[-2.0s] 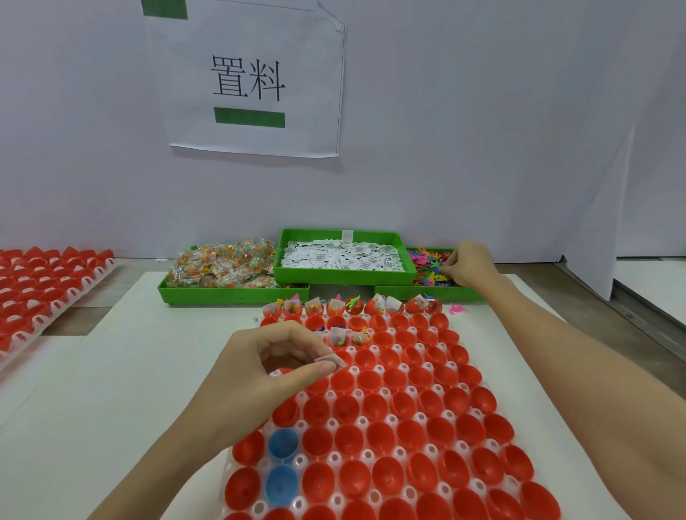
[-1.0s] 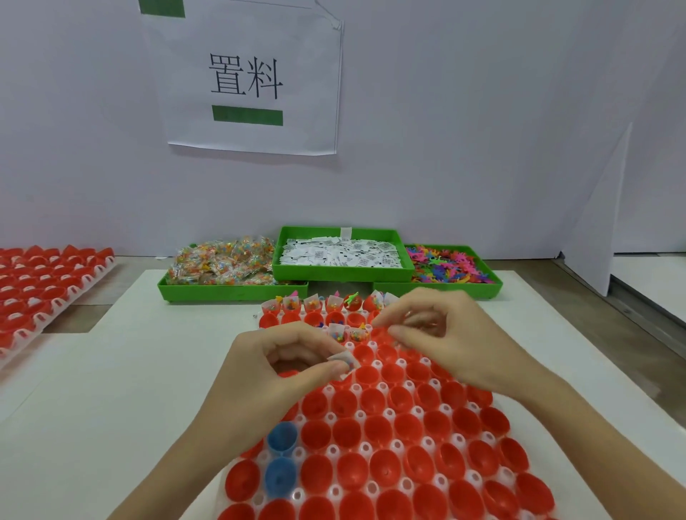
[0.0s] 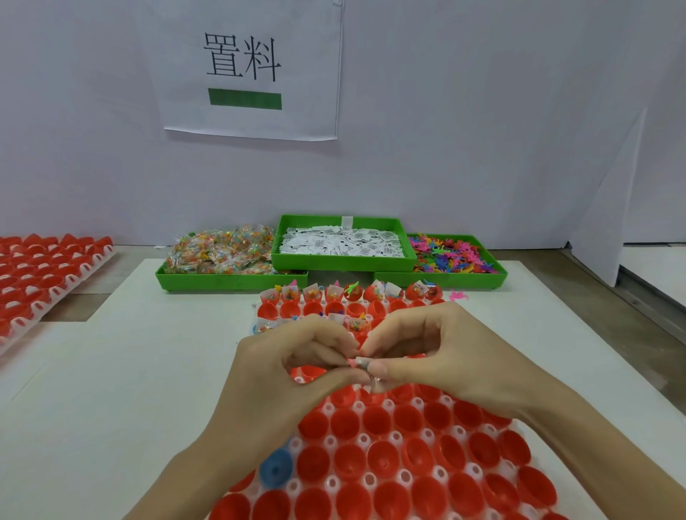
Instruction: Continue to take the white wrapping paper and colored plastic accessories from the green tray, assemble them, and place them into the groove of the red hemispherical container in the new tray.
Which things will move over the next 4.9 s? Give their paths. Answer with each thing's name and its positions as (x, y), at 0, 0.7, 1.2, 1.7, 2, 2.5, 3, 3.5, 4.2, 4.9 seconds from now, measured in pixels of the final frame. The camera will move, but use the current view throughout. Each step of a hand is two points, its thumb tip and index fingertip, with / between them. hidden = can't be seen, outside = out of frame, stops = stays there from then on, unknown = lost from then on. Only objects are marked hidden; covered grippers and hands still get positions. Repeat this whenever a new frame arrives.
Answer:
white paper with small packet: (366, 368) (383, 316) (379, 325) stops
clear packet of colored bits: hidden hidden hidden hidden hidden hidden hidden (224, 270) (268, 258) (257, 311)
left hand: (367, 376)/(353, 348) (417, 373)/(408, 337) (419, 383)/(403, 330) (415, 381)/(400, 331) (414, 383)/(400, 333) (411, 367)/(413, 337) (214, 283)/(222, 261) (214, 273)/(214, 279) (254, 247)/(277, 247) (250, 301)/(262, 290)
right hand: (374, 368)/(365, 351) (386, 312)/(380, 305) (383, 324)/(376, 322) (380, 320)/(377, 320) (376, 323)/(375, 321) (406, 337)/(402, 331) (417, 302)/(410, 307) (406, 306)/(397, 312) (411, 306)/(400, 311) (382, 236)/(362, 228)

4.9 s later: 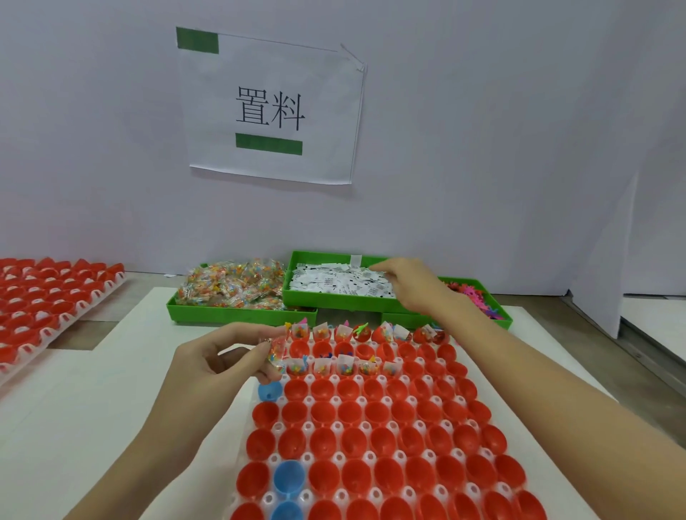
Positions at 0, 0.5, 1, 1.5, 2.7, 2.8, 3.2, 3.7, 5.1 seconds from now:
clear packet of colored bits: (274, 353) (278, 357) (314, 371) (362, 429) (334, 405) (333, 404) (336, 403) (361, 430) (422, 362)
white paper slip: hidden (378, 284) (368, 324) (367, 424) (328, 396) (327, 396) (330, 392) (361, 419) (424, 357)
blue plastic accessory: hidden hidden hidden hidden hidden hidden (451, 284) (370, 402) hidden
left hand: (268, 341)/(281, 332) (272, 349)/(286, 342) (312, 378)/(309, 350) (357, 432)/(355, 407) (333, 410)/(331, 393) (334, 409)/(332, 393) (339, 405)/(335, 387) (357, 431)/(354, 412) (467, 443)/(448, 386)
right hand: (391, 278)/(372, 269) (379, 285)/(378, 285) (378, 319)/(372, 313) (366, 405)/(356, 407) (445, 306)/(445, 300) (447, 305)/(449, 302) (451, 279)/(452, 279) (371, 401)/(371, 392) (423, 356)/(418, 345)

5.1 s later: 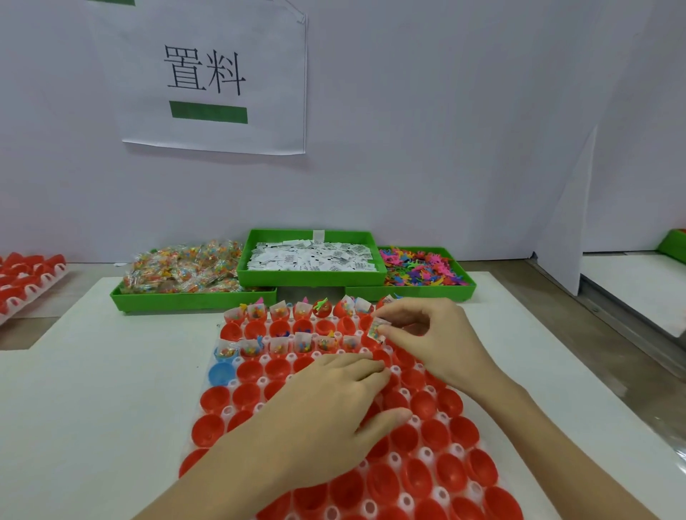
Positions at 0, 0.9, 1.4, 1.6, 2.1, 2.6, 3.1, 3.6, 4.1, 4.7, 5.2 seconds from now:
white paper slip: (378, 327) (375, 333) stops
clear packet of colored bits: hidden hidden hidden hidden hidden hidden (207, 275) (240, 353) (238, 356) (246, 364) (244, 364)
left hand: (416, 409)/(403, 354) (407, 412)/(392, 363) (404, 412)/(393, 359) (404, 413)/(396, 357) (319, 301)/(327, 297) (230, 283)/(236, 280) (199, 274)/(206, 265) (239, 365)/(236, 353) (245, 365)/(234, 350) (252, 371)/(245, 364) (245, 372)/(242, 364)
right hand: (380, 326)/(373, 316) (380, 336)/(368, 331) (371, 333)/(363, 330) (371, 336)/(370, 323) (405, 305)/(392, 314) (385, 316)/(374, 332) (407, 305)/(398, 320) (385, 305)/(370, 304) (338, 256)/(345, 255) (334, 263)/(348, 266) (349, 264)/(353, 263)

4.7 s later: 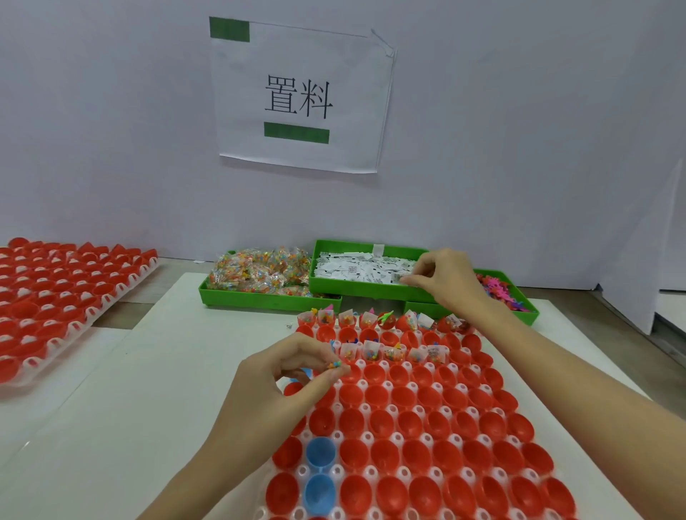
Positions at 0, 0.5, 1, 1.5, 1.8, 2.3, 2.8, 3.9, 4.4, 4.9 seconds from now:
clear packet of colored bits: (337, 365) (336, 364) (334, 364) (355, 375) (378, 406) (362, 390) (356, 387) (366, 392) (386, 416) (429, 393)
white paper slip: hidden (414, 280) (417, 279) (379, 371) (379, 405) (359, 388) (352, 386) (364, 387) (381, 412) (428, 387)
purple plastic accessory: hidden hidden hidden hidden hidden hidden hidden (430, 322) (380, 404) hidden
left hand: (342, 371)/(334, 364) (339, 371)/(332, 364) (338, 370)/(332, 362) (354, 385)/(356, 367) (381, 418)/(377, 384) (364, 406)/(362, 386) (358, 399)/(352, 377) (369, 408)/(358, 383) (383, 430)/(379, 407) (429, 402)/(421, 372)
right hand: (400, 278)/(413, 282) (415, 280)/(418, 279) (415, 280)/(417, 285) (385, 365)/(382, 370) (386, 392)/(375, 407) (459, 298)/(449, 310) (479, 297)/(469, 290) (437, 325)/(430, 316) (390, 407)/(384, 411) (428, 392)/(421, 380)

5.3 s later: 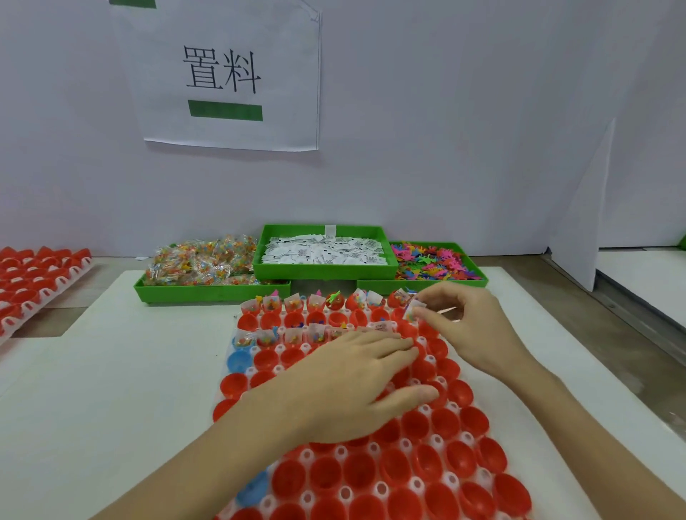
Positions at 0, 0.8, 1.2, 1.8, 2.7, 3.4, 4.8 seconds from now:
clear packet of colored bits: (413, 313) (407, 331) stops
white paper slip: (414, 310) (407, 328) stops
clear packet of colored bits: hidden hidden hidden hidden (224, 255) (255, 358) (251, 355)
left hand: (431, 388)/(421, 341) (436, 392)/(417, 345) (434, 390)/(419, 346) (373, 321)/(383, 301) (211, 262)/(209, 266) (250, 353)/(259, 337) (257, 355)/(259, 319)
right hand: (415, 310)/(415, 305) (404, 327)/(398, 323) (405, 325)/(405, 324) (418, 301)/(414, 306) (400, 311)/(389, 323) (378, 263)/(364, 263) (369, 249)/(368, 247)

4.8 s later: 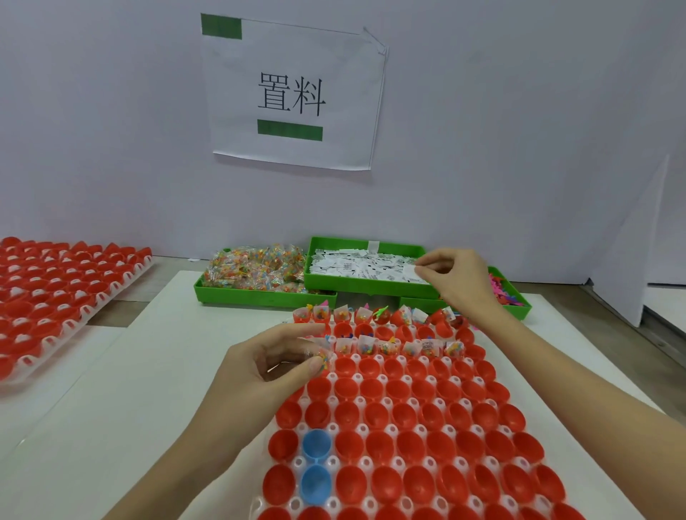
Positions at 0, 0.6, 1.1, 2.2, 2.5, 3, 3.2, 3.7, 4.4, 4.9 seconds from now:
clear packet of colored bits: (320, 360) (360, 376) (353, 373) (318, 351) (321, 352) (361, 381) (386, 407) (385, 408) (436, 390) (480, 336)
white paper slip: (412, 272) (360, 379) (347, 366) (312, 342) (315, 343) (353, 372) (380, 401) (380, 402) (434, 385) (480, 333)
pink plastic accessory: hidden hidden hidden hidden (465, 276) (427, 299) (385, 383) (379, 382) (448, 377) hidden
left hand: (325, 361)/(329, 327) (359, 377)/(341, 373) (351, 388)/(324, 379) (315, 354)/(311, 327) (316, 357)/(313, 329) (355, 393)/(353, 357) (384, 423)/(379, 370) (391, 423)/(374, 394) (441, 403)/(432, 362) (527, 407)/(500, 364)
right hand: (418, 267)/(417, 266) (372, 377)/(373, 374) (382, 370)/(370, 362) (462, 287)/(463, 290) (470, 278)/(470, 280) (438, 309)/(431, 306) (399, 389)/(387, 377) (396, 411)/(387, 396) (438, 397)/(434, 378) (484, 333)/(479, 327)

